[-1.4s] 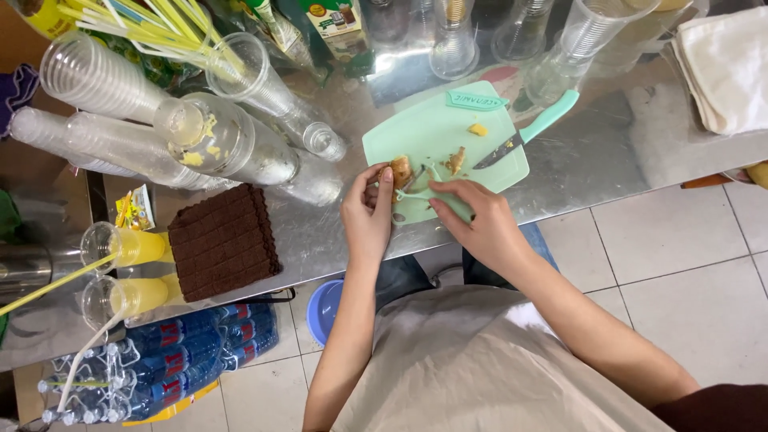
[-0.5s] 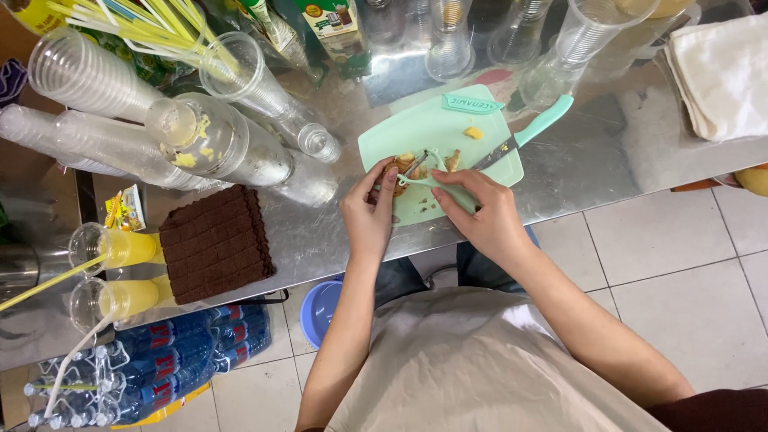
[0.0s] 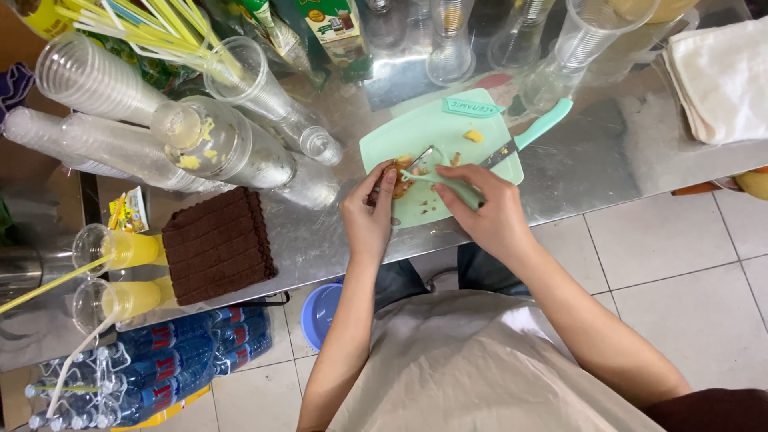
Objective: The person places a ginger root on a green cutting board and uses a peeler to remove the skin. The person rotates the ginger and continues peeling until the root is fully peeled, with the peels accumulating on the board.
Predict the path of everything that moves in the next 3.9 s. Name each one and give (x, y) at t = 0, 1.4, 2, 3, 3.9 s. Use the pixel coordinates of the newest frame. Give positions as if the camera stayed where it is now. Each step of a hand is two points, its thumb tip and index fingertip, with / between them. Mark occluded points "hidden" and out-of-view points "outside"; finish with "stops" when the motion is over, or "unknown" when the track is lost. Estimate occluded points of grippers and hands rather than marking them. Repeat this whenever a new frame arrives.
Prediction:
ginger root: (400, 175) (397, 155) (398, 162) stops
mint green vegetable peeler: (449, 181) (436, 163) (435, 166) (438, 177) (436, 176)
left hand: (389, 174)/(387, 164) (387, 146)/(387, 141) (392, 156)/(390, 144) stops
right hand: (439, 187)/(438, 172) (435, 173)/(435, 151) (435, 172)/(425, 158) (435, 180)/(433, 175) (431, 182)/(427, 176)

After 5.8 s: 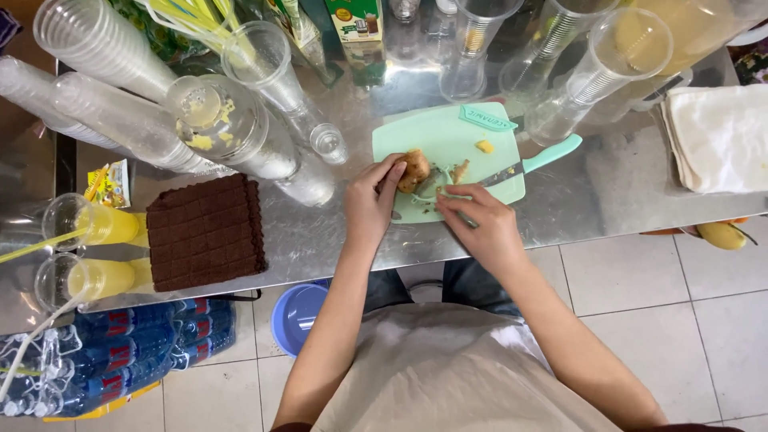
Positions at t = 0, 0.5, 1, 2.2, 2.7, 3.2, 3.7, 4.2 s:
mint green vegetable peeler: (449, 198) (449, 177) (460, 191) (451, 175) (453, 189) (444, 178) (450, 190) (440, 178)
right hand: (440, 206)/(438, 203) (440, 178)/(439, 171) (449, 197)/(455, 188) (439, 185)/(447, 163) (441, 199)/(447, 181) (439, 187)/(445, 168) (442, 197)/(449, 181) (434, 186)/(437, 170)

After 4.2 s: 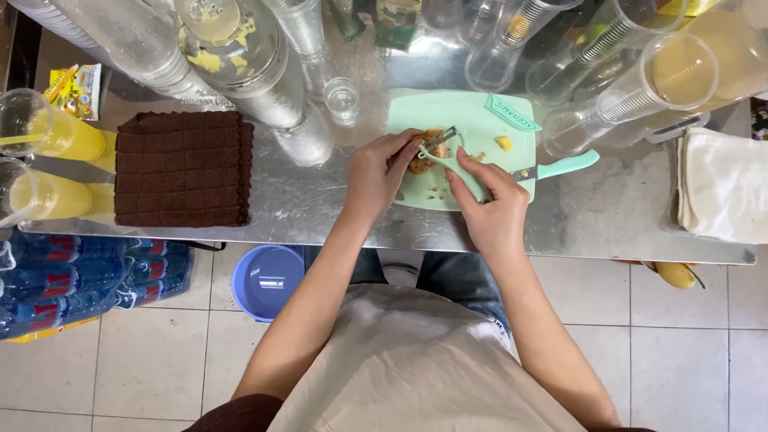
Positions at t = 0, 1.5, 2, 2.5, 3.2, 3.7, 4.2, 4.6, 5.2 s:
mint green vegetable peeler: (458, 166) (472, 167) (465, 169) (473, 179) (468, 171) (467, 174) (466, 189) (484, 173) (485, 167)
right hand: (450, 173)/(457, 156) (462, 171)/(471, 153) (458, 174)/(464, 157) (463, 185)/(470, 166) (461, 176)/(464, 162) (465, 181)/(464, 167) (462, 192)/(456, 178) (467, 178)/(480, 160) (475, 161)/(475, 156)

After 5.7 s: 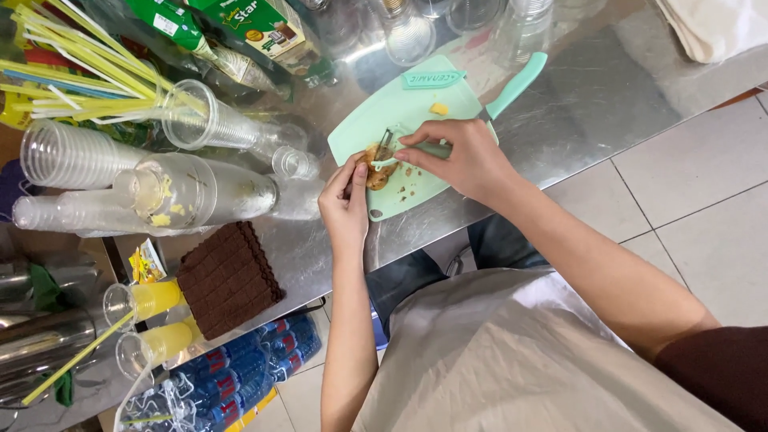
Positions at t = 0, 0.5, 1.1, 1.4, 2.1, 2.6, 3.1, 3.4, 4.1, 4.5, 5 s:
mint green vegetable peeler: (415, 150) (418, 149) (409, 151) (412, 155) (421, 154) (429, 165) (430, 161) (419, 157) (424, 155) stops
right hand: (401, 155)/(400, 145) (401, 158)/(402, 145) (395, 162)/(395, 148) (399, 168)/(402, 154) (403, 166)/(404, 152) (415, 177)/(416, 164) (412, 172)/(415, 162) (406, 172)/(405, 154) (408, 170)/(406, 154) (410, 165)/(407, 149) (409, 161)/(407, 146)

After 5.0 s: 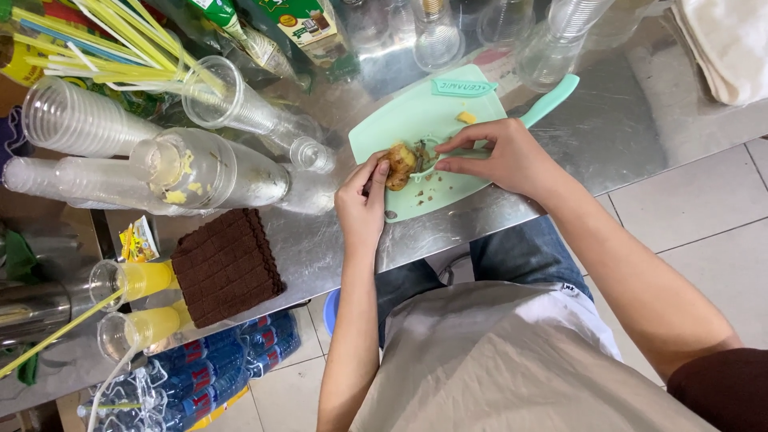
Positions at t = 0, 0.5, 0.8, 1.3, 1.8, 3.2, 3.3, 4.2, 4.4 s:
ginger root: (400, 166) (400, 164) (400, 165) (398, 168) (395, 164) (391, 169) (387, 167) (400, 181) (401, 182)
mint green vegetable peeler: (454, 157) (454, 159) (461, 157) (464, 168) (454, 178) (462, 137) (464, 136) (456, 144) (446, 147)
left hand: (384, 161)/(384, 149) (385, 161)/(385, 149) (387, 161)/(383, 152) (418, 184)/(382, 143) (400, 174)/(368, 143) (423, 180)/(353, 137) (413, 174)/(350, 138) (416, 202)/(370, 156) (414, 201)/(370, 155)
right hand: (436, 165)/(436, 149) (439, 173)/(439, 158) (455, 173)/(447, 138) (460, 177)/(461, 151) (446, 187)/(445, 171) (468, 146)/(478, 128) (471, 141)/(478, 125) (458, 132)/(469, 109) (448, 137)/(457, 108)

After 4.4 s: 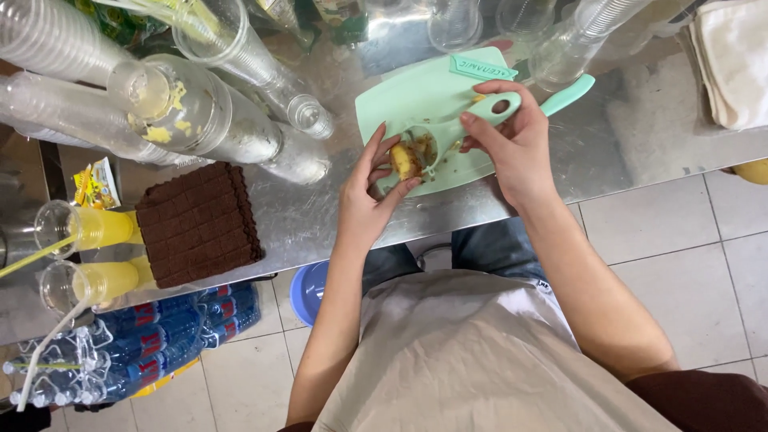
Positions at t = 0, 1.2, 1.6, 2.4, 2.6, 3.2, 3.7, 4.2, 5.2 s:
mint green vegetable peeler: (462, 127) (484, 109) (451, 119) (482, 102) (451, 119) (473, 114) (474, 117) (471, 119) (479, 119)
left hand: (419, 179)/(381, 124) (413, 182)/(396, 141) stops
right hand: (466, 116)/(480, 88) (488, 93)/(496, 88) (449, 97)/(455, 86) (489, 80)/(494, 70) (455, 96)/(462, 82) (481, 94)/(486, 82) (482, 97)/(489, 86) (475, 103)/(482, 91) (487, 102)/(495, 89)

